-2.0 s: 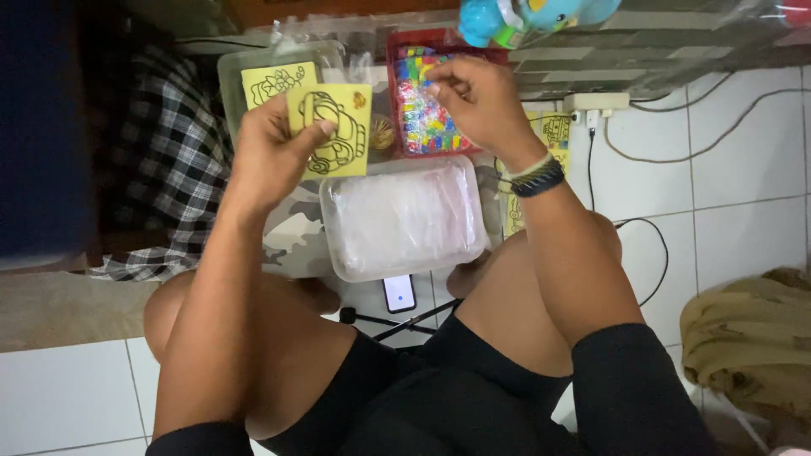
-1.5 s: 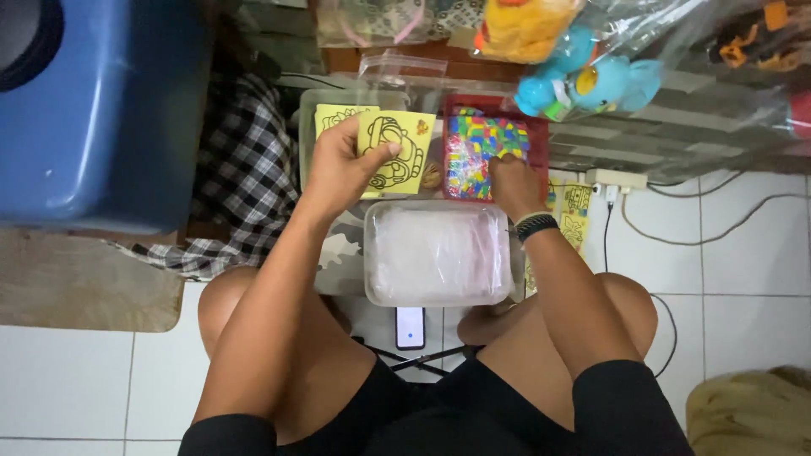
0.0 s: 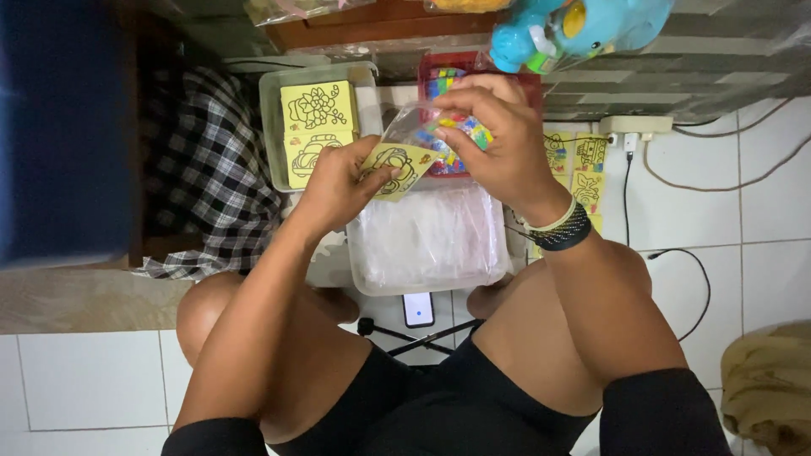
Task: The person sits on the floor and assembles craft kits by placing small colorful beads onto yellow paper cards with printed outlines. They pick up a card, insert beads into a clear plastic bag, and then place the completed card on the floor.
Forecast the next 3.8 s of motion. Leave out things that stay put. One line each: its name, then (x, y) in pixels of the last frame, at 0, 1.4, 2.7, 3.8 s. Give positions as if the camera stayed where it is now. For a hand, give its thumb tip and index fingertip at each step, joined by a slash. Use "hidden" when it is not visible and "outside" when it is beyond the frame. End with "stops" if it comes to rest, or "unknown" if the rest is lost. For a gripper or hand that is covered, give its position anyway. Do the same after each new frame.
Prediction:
yellow car-outline card in clear plastic bag: (398, 168) (404, 143) (319, 106) (334, 120)
small packet of colorful beads: (464, 132) (406, 179) (328, 142) (342, 151)
left hand: (392, 174)/(387, 167) (391, 165)/(389, 163) (311, 115)/(310, 116) (328, 131)/(325, 136)
right hand: (445, 135)/(439, 109) (446, 105)/(444, 121) (406, 157)/(411, 154) (401, 160)/(403, 156)

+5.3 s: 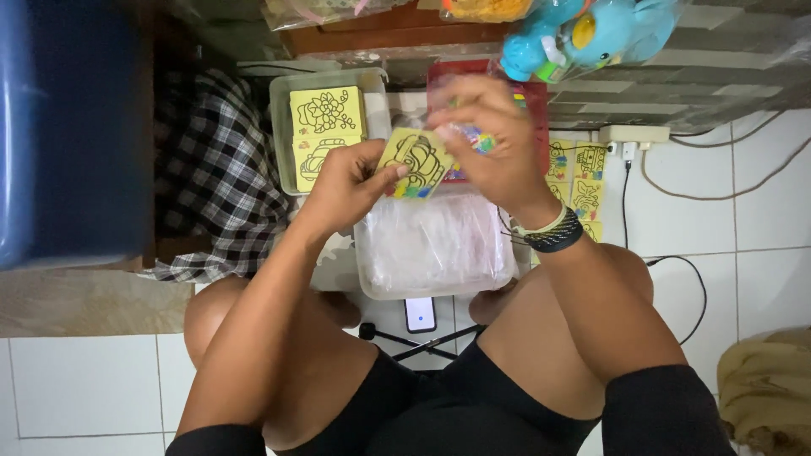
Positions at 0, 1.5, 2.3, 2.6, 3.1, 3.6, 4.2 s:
small packet of colorful beads: (411, 190) hidden (411, 190) (409, 193) (408, 177) (413, 177) (431, 176)
left hand: (404, 172)/(404, 174) (383, 132)/(397, 126) (376, 131)/(357, 96) (385, 141)/(400, 132) (380, 143)/(389, 124) (385, 145)/(385, 142) (382, 146)/(375, 137)
right hand: (433, 131)/(437, 116) (441, 119)/(441, 146) (438, 141)/(439, 114) (439, 139)/(436, 110) (441, 139)/(438, 118) (436, 131)/(437, 133) (437, 129)/(448, 120)

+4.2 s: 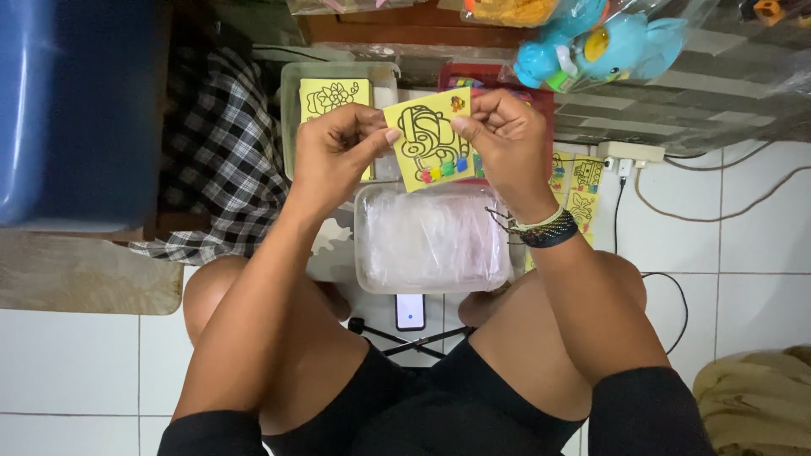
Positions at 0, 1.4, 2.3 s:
yellow car-outline card in clear plastic bag: (432, 139) (569, 300) (586, 241)
small packet of colorful beads: (442, 168) (579, 300) hidden
left hand: (394, 135)/(388, 126) (375, 251)/(399, 220) (377, 239)/(396, 219)
right hand: (451, 120)/(462, 113) (551, 303)/(559, 296) (585, 248)/(607, 240)

